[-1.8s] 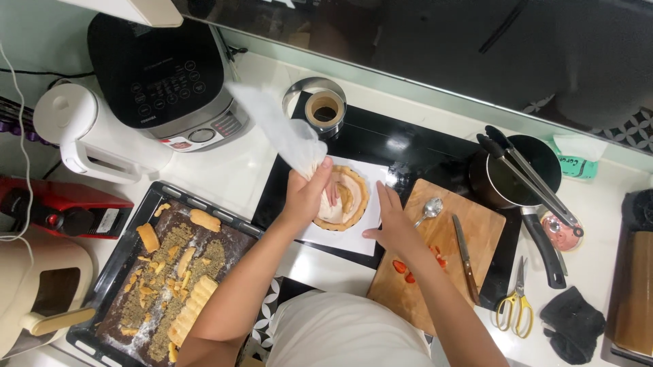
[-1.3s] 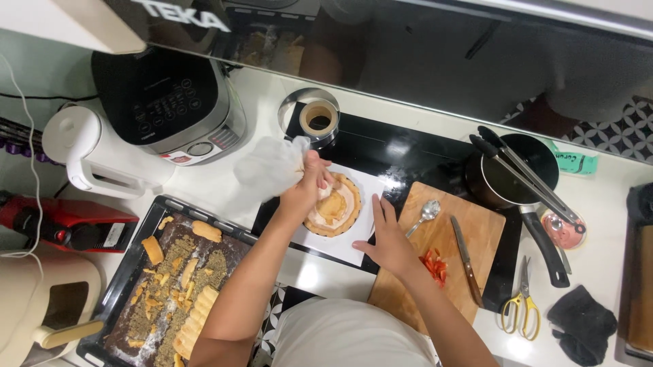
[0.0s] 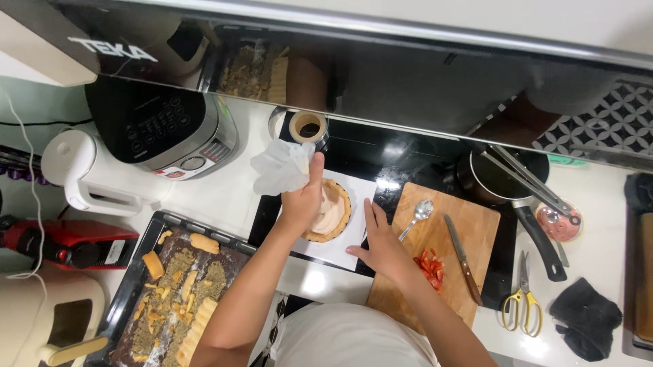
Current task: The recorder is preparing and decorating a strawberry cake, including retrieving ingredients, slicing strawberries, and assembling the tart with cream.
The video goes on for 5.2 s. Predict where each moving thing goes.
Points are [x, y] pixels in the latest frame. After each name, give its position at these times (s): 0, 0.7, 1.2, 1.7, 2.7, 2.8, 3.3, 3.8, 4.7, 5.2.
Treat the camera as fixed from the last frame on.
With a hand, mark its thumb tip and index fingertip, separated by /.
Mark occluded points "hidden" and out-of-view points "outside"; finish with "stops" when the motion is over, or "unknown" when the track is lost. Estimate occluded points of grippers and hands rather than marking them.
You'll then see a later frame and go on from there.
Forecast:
piping bag of pink cream: [293, 173] [363, 224] [587, 352] [580, 328] [569, 328] stops
metal spoon: [416, 218] [416, 218] [416, 218] [416, 218] [416, 218] [416, 218] [416, 218] [416, 218] [414, 281] [313, 220]
sliced strawberries: [430, 269] [430, 269] [430, 269] [430, 269] [432, 261] [417, 250] [322, 205] stops
left hand: [319, 156]/[323, 171] [383, 249]/[376, 221] [401, 295]/[395, 285] [417, 259]/[416, 251] [439, 273]/[431, 263] [424, 261]/[417, 252] [318, 217]/[316, 210] [412, 244]/[414, 238] [414, 290]/[416, 294] [316, 255]/[315, 246]
right hand: [348, 250]/[370, 200] [383, 293]/[395, 238] outside/[589, 361] [548, 349]/[582, 339] [441, 272]/[436, 257] [427, 262]/[422, 246] [352, 216]/[342, 206] [442, 301]/[453, 273] [432, 281]/[439, 264] [340, 225]/[340, 205]

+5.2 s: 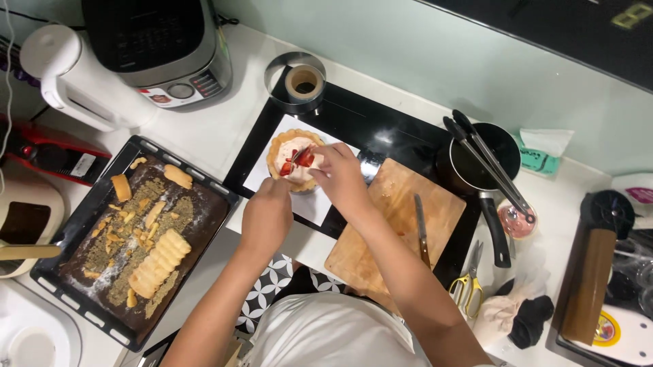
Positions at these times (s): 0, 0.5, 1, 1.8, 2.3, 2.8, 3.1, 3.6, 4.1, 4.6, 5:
metal spoon: [290, 167] [345, 222] [371, 256] [297, 183] [283, 165] [241, 162] [239, 152] [256, 148] [262, 151] [269, 155] [280, 156]
left hand: [285, 196]/[285, 187] [329, 238]/[331, 237] [359, 272]/[362, 268] [292, 213]/[294, 203] [279, 192]/[278, 180] [223, 175]/[222, 172] [215, 149]/[223, 150] [223, 130]/[233, 135] [245, 140]/[249, 145] [250, 145]/[257, 148] [254, 129]/[261, 140]
right hand: [314, 172]/[318, 152] [390, 260]/[400, 243] [382, 256]/[389, 243] [317, 175]/[323, 163] [400, 239]/[400, 235] [349, 204]/[356, 199] [329, 180]/[320, 166] [520, 326]/[530, 320] [523, 319]/[522, 317] [315, 207]/[343, 169] [306, 209]/[340, 155]

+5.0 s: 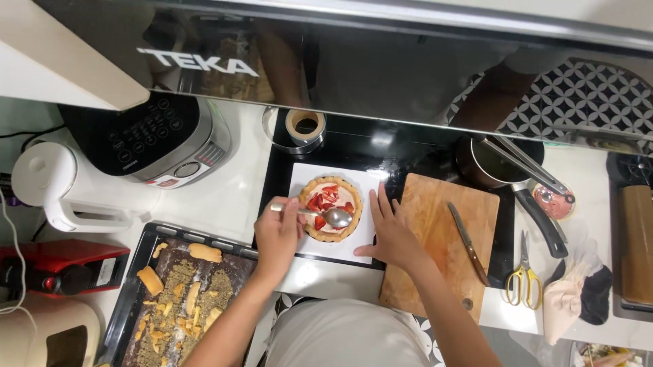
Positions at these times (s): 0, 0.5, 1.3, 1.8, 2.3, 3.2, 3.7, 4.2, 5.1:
metal spoon: [316, 213] [314, 197] [307, 202] [309, 194] [298, 199] [299, 205] [298, 197] [286, 189] [285, 202]
round cake on white square board: [331, 209] [330, 208] [329, 194] [330, 194] [323, 205] [316, 203] [315, 205] [312, 205] [307, 204]
sliced strawberries: [330, 207] [329, 206] [326, 191] [327, 192] [319, 205] [312, 201] [313, 203] [306, 208] [304, 203]
left hand: [289, 200]/[297, 207] [292, 183]/[298, 191] [286, 195]/[292, 200] [287, 184]/[294, 189] [274, 187]/[282, 193] [272, 201]/[279, 204] [271, 186]/[280, 191] [261, 178]/[270, 184] [257, 187]/[266, 194]
right hand: [354, 256]/[373, 192] [367, 248]/[360, 180] [336, 266]/[337, 245] [372, 201]/[376, 179] [348, 238]/[356, 232] [347, 238]/[358, 180] [343, 243]/[355, 186] [335, 256]/[353, 231] [341, 240]/[351, 208]

